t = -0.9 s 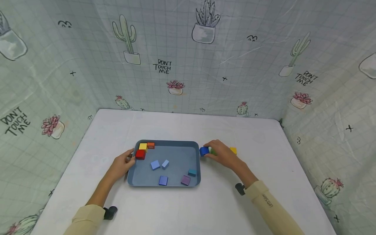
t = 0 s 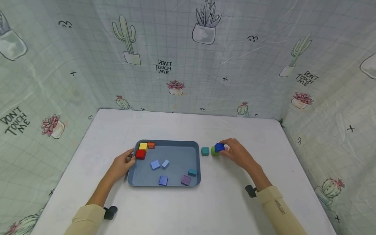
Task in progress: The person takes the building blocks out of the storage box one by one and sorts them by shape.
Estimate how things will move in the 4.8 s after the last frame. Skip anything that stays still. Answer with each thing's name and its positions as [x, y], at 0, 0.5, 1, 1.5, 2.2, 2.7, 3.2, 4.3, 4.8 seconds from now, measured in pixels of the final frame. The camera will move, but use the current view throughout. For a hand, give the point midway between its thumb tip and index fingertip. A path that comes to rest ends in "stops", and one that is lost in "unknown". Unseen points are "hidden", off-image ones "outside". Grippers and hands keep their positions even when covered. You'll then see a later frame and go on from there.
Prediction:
dark blue cube: [220, 148] [228, 148] [234, 148] [238, 147] [244, 150] [242, 153] stops
right hand: [219, 148] [228, 149] [234, 148] [238, 148] [244, 151] [243, 153] [242, 153] [234, 147] [224, 147]

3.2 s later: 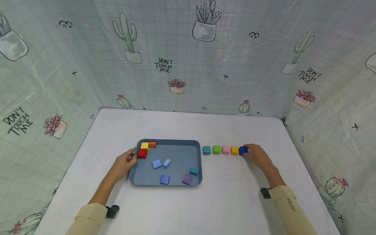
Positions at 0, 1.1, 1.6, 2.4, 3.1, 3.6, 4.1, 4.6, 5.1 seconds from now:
right hand: [244, 151] [235, 146] [225, 146] [211, 149] [201, 157] [198, 159] [194, 166] [192, 169] [187, 176]

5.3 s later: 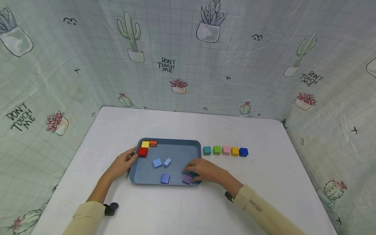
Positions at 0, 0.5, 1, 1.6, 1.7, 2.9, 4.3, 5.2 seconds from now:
flat purple block: [187, 180] [188, 180] [187, 180] [187, 178] [187, 177] [192, 163] [207, 160] [207, 164]
right hand: [187, 178] [186, 178] [186, 179] [186, 177] [186, 177] [193, 164] [208, 162] [208, 167]

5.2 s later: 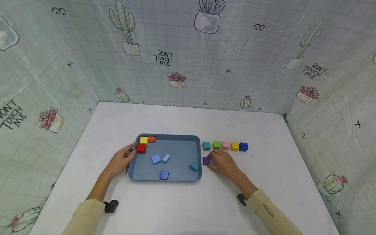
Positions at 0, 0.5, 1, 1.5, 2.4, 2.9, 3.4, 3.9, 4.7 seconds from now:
flat teal block: [193, 167] [193, 167] [193, 167] [193, 167] [193, 167] [193, 167] [193, 165] [196, 161] [205, 158]
right hand: [207, 163] [202, 159] [196, 163] [190, 168] [190, 170] [191, 170] [192, 166] [195, 162] [205, 160]

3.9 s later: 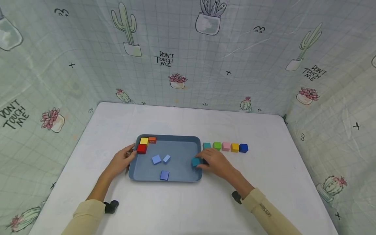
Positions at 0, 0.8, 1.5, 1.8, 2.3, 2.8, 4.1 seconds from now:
flat teal block: [196, 162] [205, 159] [213, 159] [215, 159] [217, 161] [217, 161] hidden
right hand: [195, 163] [205, 160] [213, 160] [215, 161] [217, 162] [217, 163] [205, 156]

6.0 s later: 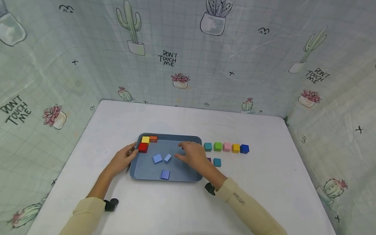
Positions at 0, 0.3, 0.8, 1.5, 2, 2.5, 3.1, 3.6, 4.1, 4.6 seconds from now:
flat light blue block: [168, 158] [168, 158] [168, 158] [167, 158] [167, 158] [170, 158] [173, 155] [180, 151] [183, 152] [188, 152]
right hand: [176, 152] [174, 153] [169, 157] [166, 160] [165, 161] [168, 158] [173, 156] [180, 152] [183, 153] [189, 153]

